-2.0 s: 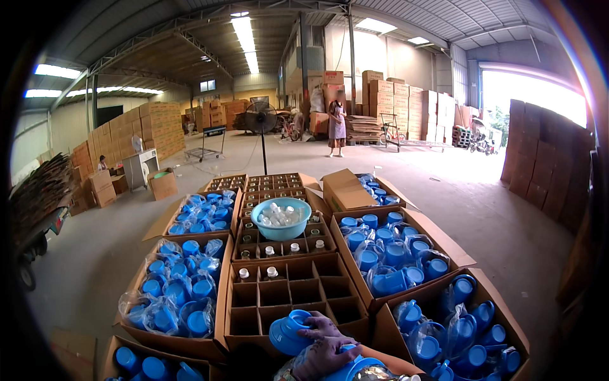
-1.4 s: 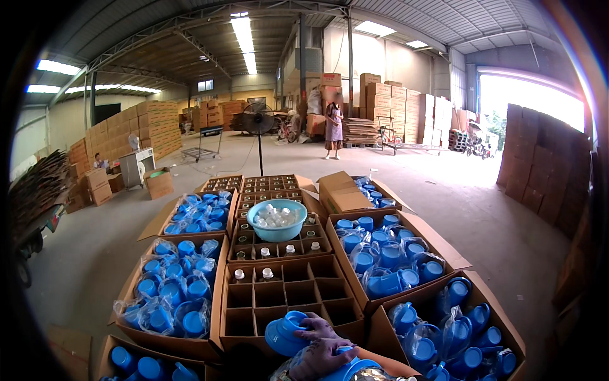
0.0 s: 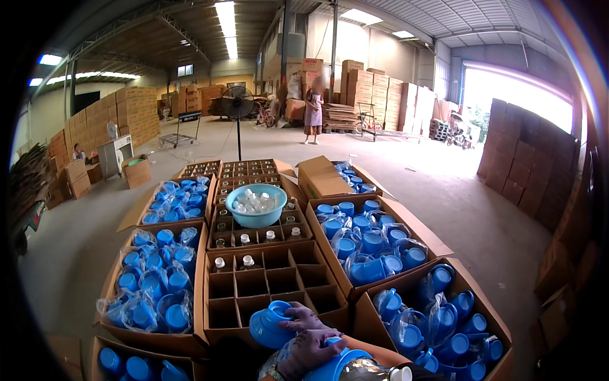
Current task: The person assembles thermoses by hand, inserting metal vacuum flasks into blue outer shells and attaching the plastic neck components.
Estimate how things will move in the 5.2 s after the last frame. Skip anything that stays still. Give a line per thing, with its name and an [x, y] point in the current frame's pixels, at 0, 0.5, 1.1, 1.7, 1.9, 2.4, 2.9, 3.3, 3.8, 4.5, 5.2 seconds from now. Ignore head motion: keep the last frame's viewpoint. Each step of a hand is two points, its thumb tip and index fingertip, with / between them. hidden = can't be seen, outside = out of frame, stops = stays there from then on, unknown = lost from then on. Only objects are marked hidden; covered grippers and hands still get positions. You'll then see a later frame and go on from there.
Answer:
blue thermos body with silver flask: [333, 366] [336, 368] [336, 369] [337, 375] [336, 372] [319, 376] [325, 372] outside outside stops
blue plastic thermos neck: [271, 324] [276, 322] [274, 322] [278, 322] [280, 325] [289, 323] [452, 270] [370, 365] [371, 373] [374, 374] [367, 377]
left hand: [344, 341]/[340, 336] [349, 341]/[343, 338] [346, 340]/[340, 342] [345, 354]/[335, 353] [316, 362]/[314, 359] [282, 336]/[290, 348] [293, 326]/[298, 332] [292, 332]/[294, 339] [292, 340]/[296, 348] [292, 342]/[294, 347] [294, 347]/[295, 351]
right hand: [279, 324]/[282, 315] [285, 322]/[286, 314] [283, 321]/[285, 313] [290, 319]/[289, 313] [297, 327]/[292, 320] [300, 328]/[305, 324] [461, 301]/[470, 281] outside/[400, 318] outside/[386, 334] outside/[378, 339] outside/[386, 343]

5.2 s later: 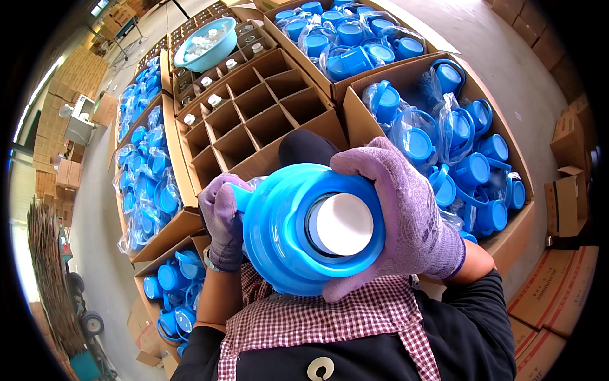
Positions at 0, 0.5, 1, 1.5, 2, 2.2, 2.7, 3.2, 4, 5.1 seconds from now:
blue thermos body with silver flask: [262, 248] [264, 236] [263, 252] [256, 263] [231, 288] [247, 238] [249, 237] [247, 236] [247, 219] [134, 192]
blue plastic thermos neck: [312, 229] [305, 225] [291, 233] [288, 259] [241, 269] [277, 161] [268, 174] [258, 192] [238, 163] [58, 176]
left hand: [226, 188]/[246, 190] [249, 184]/[256, 191] [248, 204]/[252, 210] [242, 228]/[258, 220] [237, 255]/[246, 234] [296, 247]/[290, 218] [295, 245]/[295, 215] [297, 239]/[294, 208] [276, 215]/[270, 194] [95, 257]/[102, 209]
right hand: [332, 298]/[332, 158] [337, 301]/[328, 124] [364, 261]/[278, 186] [351, 282]/[278, 262] [285, 283]/[231, 267] [260, 137]/[256, 114] [254, 145]/[241, 117] [245, 166]/[222, 132] [222, 138]/[209, 112] [345, 118]/[344, 103]

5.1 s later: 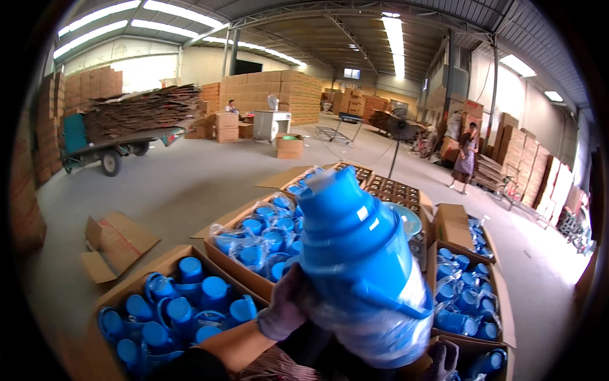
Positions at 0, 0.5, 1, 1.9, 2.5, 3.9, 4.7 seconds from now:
blue thermos body with silver flask: [366, 291] [400, 307] [388, 297] [346, 322] [391, 351] [471, 356] [457, 368]
blue plastic thermos neck: [338, 210] [354, 238] [342, 229] [374, 320] [413, 379] [486, 346] [461, 364]
left hand: [294, 264]/[321, 255] [319, 276]/[358, 277] [309, 267]/[349, 266] [333, 339]/[323, 329] [393, 371]/[389, 353] [270, 287]/[268, 279] [290, 300]/[291, 293]
right hand: [439, 348]/[443, 341] [417, 334]/[423, 324] [407, 329]/[412, 319] [375, 355]/[379, 343] outside/[434, 378] [486, 343]/[495, 332] outside

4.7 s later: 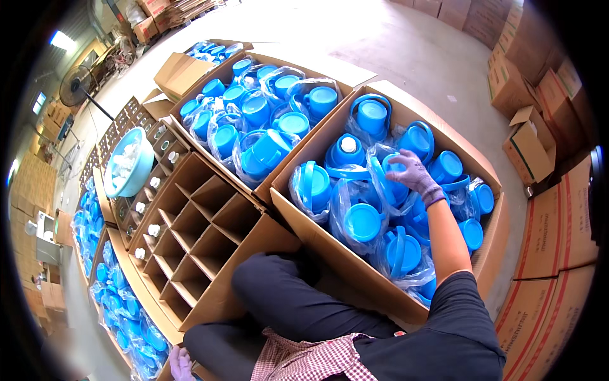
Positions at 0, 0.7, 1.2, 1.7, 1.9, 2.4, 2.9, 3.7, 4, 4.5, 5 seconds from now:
blue thermos shell in plastic wrap: [310, 198] [310, 198] [310, 198] [310, 198] [310, 198] [310, 198] [312, 181] outside [242, 356] [215, 376] [215, 352]
blue plastic thermos neck: hidden hidden hidden hidden hidden [322, 187] [314, 172] [122, 342] [175, 297] [165, 312] [175, 300]
blue plastic cup lid: [315, 184] [315, 184] [315, 184] [308, 176] [311, 176] [349, 140] stops
blue plastic cup lid: [394, 167] [421, 152] [396, 172] [403, 173] [403, 173] [403, 173] [403, 173] hidden hidden hidden hidden
left hand: [182, 359]/[175, 348] [183, 356]/[176, 345] [186, 359]/[179, 347] [184, 357]/[177, 346] [185, 361]/[179, 350] [187, 359]/[181, 348] [185, 357]/[179, 345] outside/[169, 369] outside/[248, 370] [146, 318]/[155, 278] [143, 334]/[155, 304]
right hand: [390, 177]/[396, 159] [409, 160]/[428, 145] [395, 189]/[405, 162] [311, 196]/[310, 165] [313, 193]/[316, 157] [346, 149]/[357, 130] [296, 198]/[306, 193] outside outside [224, 375]/[193, 354] [239, 326]/[240, 319]

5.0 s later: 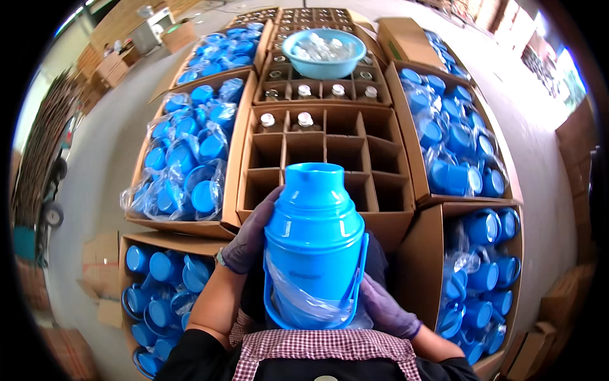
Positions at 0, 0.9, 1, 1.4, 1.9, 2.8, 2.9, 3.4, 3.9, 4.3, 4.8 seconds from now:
blue thermos shell in plastic wrap: [314, 281] [319, 262] [320, 261] [321, 262] [320, 251] [316, 246] [320, 244] [320, 239] stops
blue plastic thermos neck: [314, 202] [320, 190] [322, 190] [322, 189] [327, 193] [318, 164] [312, 162] [245, 177] [242, 167] [238, 136] [230, 190]
silver vacuum flask with white stopper: [304, 124] [304, 124] [304, 124] [304, 124] [304, 124] [304, 124] [304, 124] [304, 124] [306, 107] [323, 64] [318, 139]
left hand: [266, 202]/[294, 185] [227, 176]/[235, 156] [254, 179]/[260, 158] [265, 185]/[299, 168] [296, 176]/[311, 167] [309, 177]/[324, 124] [313, 173]/[327, 122] [233, 163]/[261, 147] [224, 158]/[251, 139] [211, 118]/[254, 99] [187, 128]/[231, 106]
right hand: [360, 279]/[345, 269] [409, 177]/[399, 155] [397, 177]/[381, 155] [374, 190]/[355, 164] [358, 176]/[344, 167] [355, 155]/[342, 115] [343, 143]/[335, 110] [320, 125]/[323, 113] [312, 99]/[319, 73] outside [324, 79]/[310, 73]

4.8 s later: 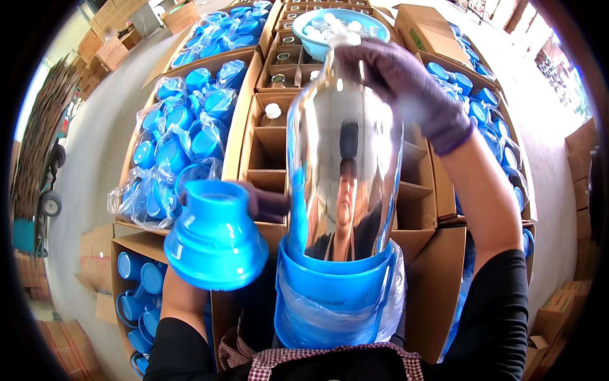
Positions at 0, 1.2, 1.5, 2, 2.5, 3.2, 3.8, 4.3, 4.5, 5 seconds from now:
blue thermos shell in plastic wrap: [335, 295] [328, 299] [329, 304] [331, 304] [327, 309] [329, 307] [334, 306] [346, 340] outside outside
blue plastic thermos neck: [216, 236] [335, 212] [334, 220] [337, 215] [335, 220] [337, 222] [340, 221] [372, 285] outside outside
silver vacuum flask with white stopper: [343, 162] [334, 176] [331, 180] [333, 180] [336, 181] [338, 181] [339, 176] [396, 230] outside outside
left hand: [150, 146]/[213, 106] [303, 192]/[335, 177] [310, 222]/[328, 186] [289, 206]/[307, 186] [271, 255]/[284, 247] [285, 239]/[297, 229] [302, 260]/[302, 240] [350, 260]/[391, 272] outside/[406, 353] outside
right hand: [352, 69]/[332, 58] [338, 214]/[335, 174] [350, 232]/[337, 175] [356, 226]/[340, 176] [387, 266]/[379, 252] [388, 249]/[391, 248] [386, 235]/[378, 235] [434, 368]/[368, 119] unknown

